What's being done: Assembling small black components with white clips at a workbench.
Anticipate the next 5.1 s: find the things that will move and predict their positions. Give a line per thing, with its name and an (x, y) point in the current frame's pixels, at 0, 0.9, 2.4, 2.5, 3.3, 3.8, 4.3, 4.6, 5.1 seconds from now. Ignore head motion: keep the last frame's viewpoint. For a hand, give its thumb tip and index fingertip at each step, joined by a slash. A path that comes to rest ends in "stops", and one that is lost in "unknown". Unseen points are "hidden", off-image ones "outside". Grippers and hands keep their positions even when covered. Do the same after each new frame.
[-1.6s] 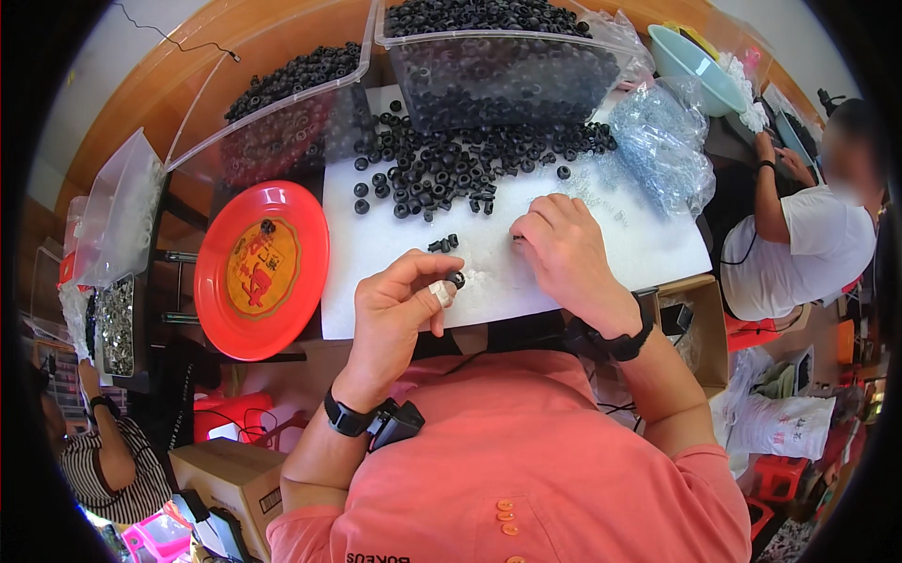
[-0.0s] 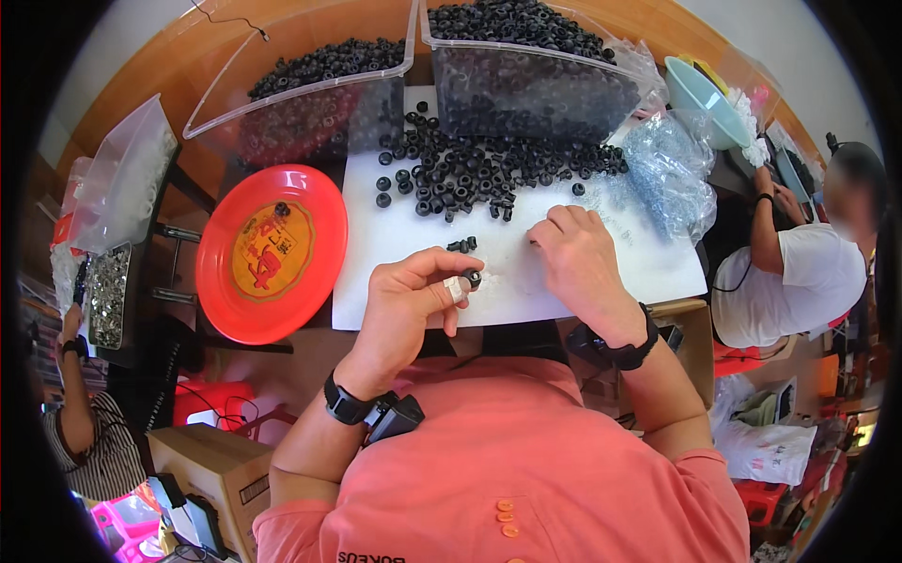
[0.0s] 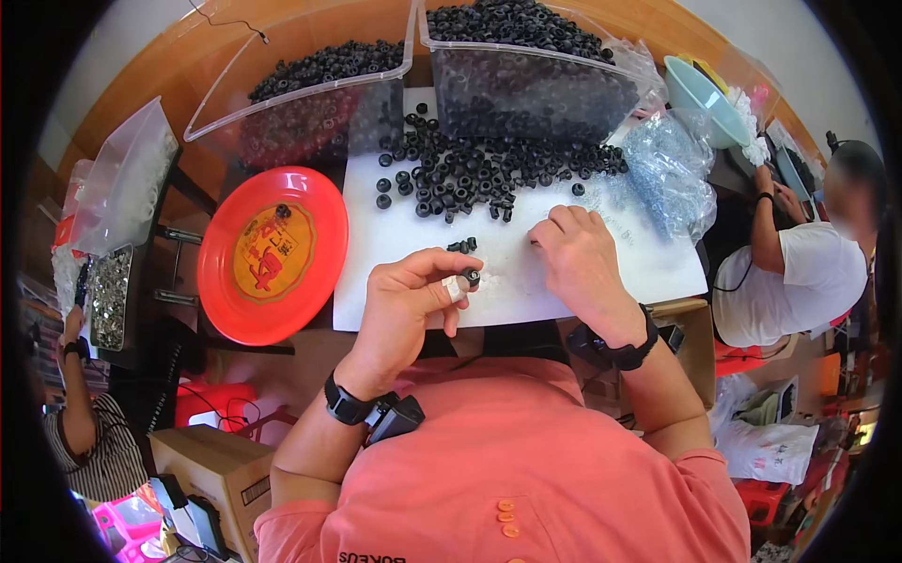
black round plastic cap: (471, 277) (478, 268) (478, 275) (483, 275) (441, 287) (254, 225) stops
left hand: (463, 282)/(475, 264) (473, 266)/(482, 256) (470, 274)/(481, 262) (471, 271)/(483, 264) (430, 290)/(439, 290) (483, 270)/(495, 233) (536, 306)/(546, 256) (520, 319)/(532, 270) (421, 288)/(428, 265)
right hand: (547, 251)/(544, 245) (494, 261)/(490, 251) (478, 283)/(493, 274) (483, 278)/(499, 269) (512, 303)/(526, 280) (577, 244)/(577, 237) (592, 253)/(596, 243) (551, 256)/(556, 249) (536, 272)/(542, 267)

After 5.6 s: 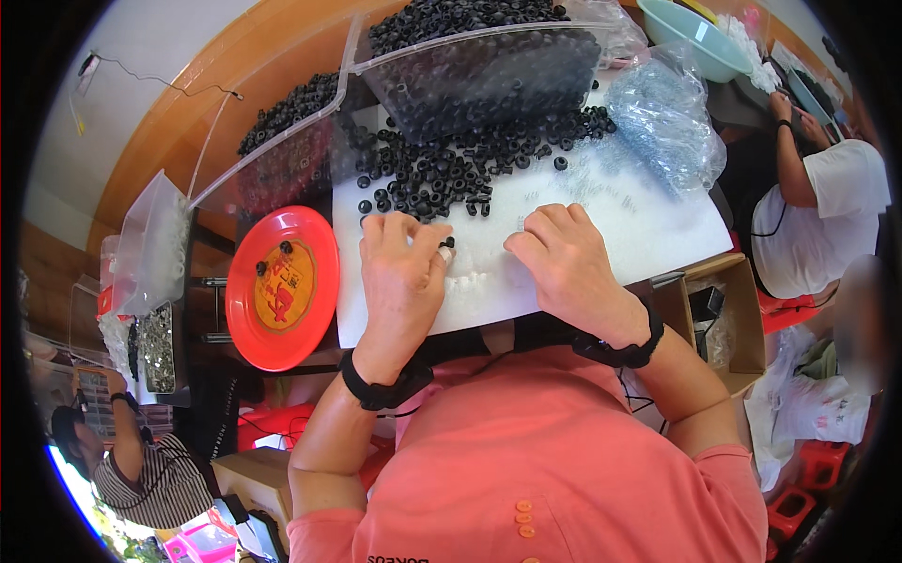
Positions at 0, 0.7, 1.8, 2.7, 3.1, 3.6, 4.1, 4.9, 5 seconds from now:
black round plastic cap: hidden hidden hidden (456, 274) (469, 272) (470, 277) (476, 279) (485, 283) (488, 284)
small metal spring: hidden hidden (517, 259) (518, 257) (506, 268) (527, 262) (517, 268) (498, 279) (497, 280)
left hand: (445, 258)/(441, 227) (481, 262)/(473, 201) (403, 217)/(410, 207) (441, 288)/(460, 262) (464, 284)/(470, 258) (463, 287)/(469, 272) (457, 282)/(470, 267) (477, 287)/(489, 269) (482, 288)/(495, 267)
right hand: (532, 259)/(525, 253) (528, 253)/(532, 251) (526, 262)/(535, 259) (523, 261)/(533, 253) (514, 272)/(523, 265) (531, 267)/(542, 260) unknown

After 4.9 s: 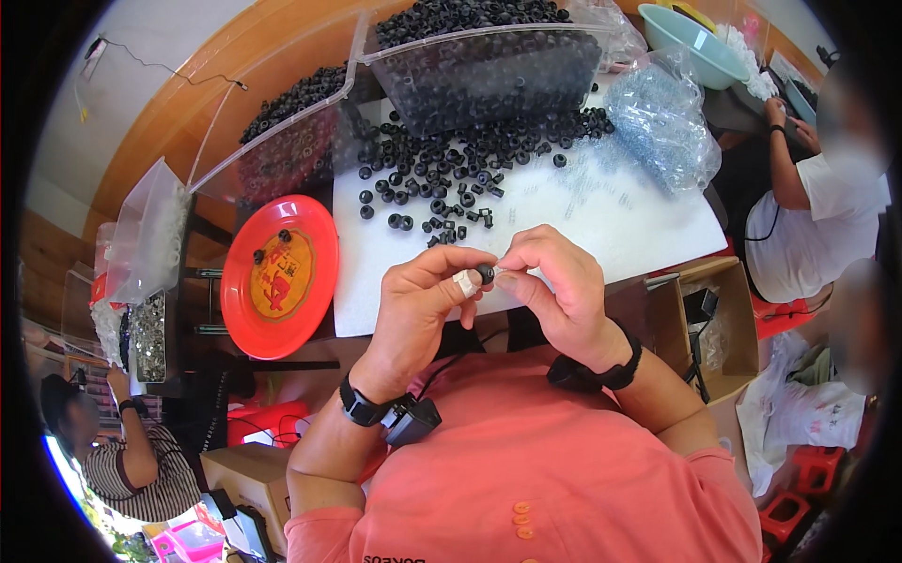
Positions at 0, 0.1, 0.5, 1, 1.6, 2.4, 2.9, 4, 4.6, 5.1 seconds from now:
black round plastic cap: (485, 273) (487, 274) (482, 270) (484, 279) (483, 282) (468, 274) (443, 270) stops
small black plastic plunger: hidden hidden hidden hidden hidden hidden hidden (506, 250) (484, 267) (477, 258)
left hand: (476, 277)/(489, 259) (481, 278)/(494, 258) (479, 282)/(487, 260) (476, 291)/(490, 266) (480, 294)/(496, 274) (466, 282)/(479, 260) (440, 280)/(450, 259) (436, 281)/(443, 263) (435, 285)/(443, 262) (436, 289)/(444, 266)
right hand: (501, 276)/(512, 268) (501, 274)/(510, 266) (503, 279)/(511, 273) (503, 282)/(512, 277) (495, 281)/(501, 274) (488, 287)/(475, 274) (504, 247)/(502, 237) (526, 248)/(526, 246) (504, 272)/(498, 269) (492, 263)/(490, 257)

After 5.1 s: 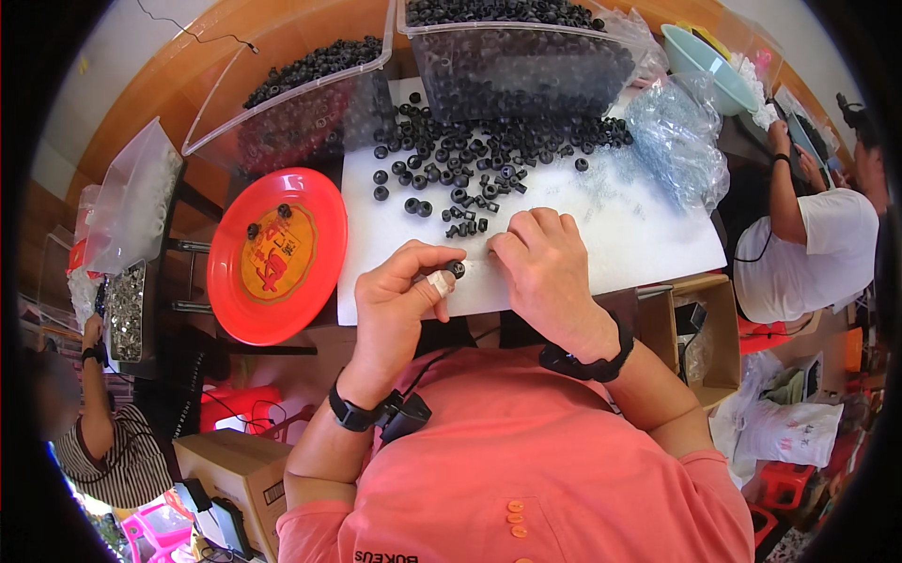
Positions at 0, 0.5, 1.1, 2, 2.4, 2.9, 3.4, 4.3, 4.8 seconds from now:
black round plastic cap: (455, 269) (476, 265) (468, 267) (468, 267) (483, 261) (480, 281) (396, 270) (258, 251) (258, 251)
black round plastic cap: (424, 208) (424, 208) (424, 208) (424, 208) (424, 208) (424, 208) (424, 208) (432, 240) (465, 265)
left hand: (451, 281)/(461, 258) (468, 270)/(475, 252) (465, 266)/(470, 254) (463, 267)/(470, 254) (467, 268)/(481, 265) (472, 274)/(484, 279) (329, 241)/(324, 223) (420, 246)/(425, 231) (460, 271)/(466, 247)
right hand: (506, 260)/(506, 254) (502, 261)/(507, 248) (489, 270)/(490, 258) (482, 292)/(488, 276) (479, 269)/(503, 256) (468, 286)/(492, 278) (529, 224)/(532, 220) (519, 237)/(532, 234) (479, 266)/(480, 254)

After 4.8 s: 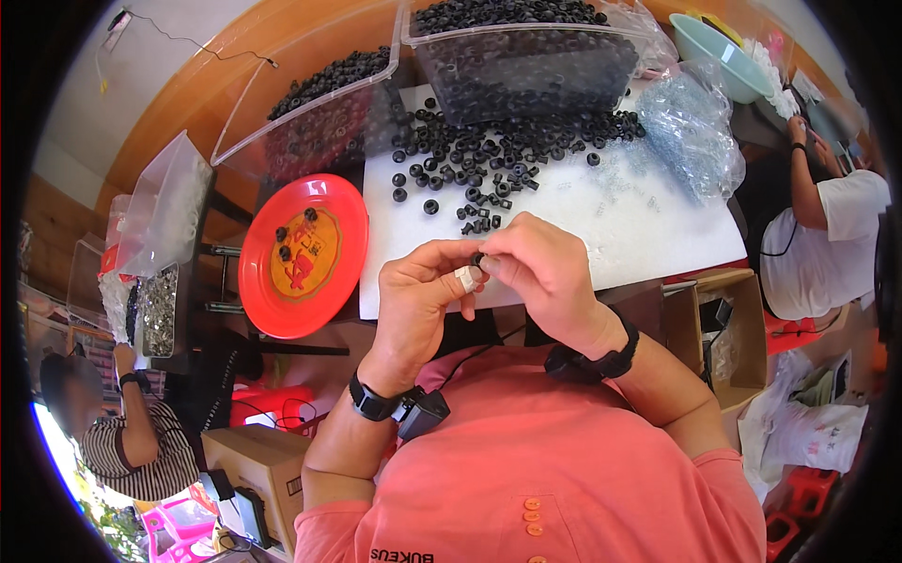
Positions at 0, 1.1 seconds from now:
right hand: (491, 262)/(491, 249) (513, 236)/(516, 225)

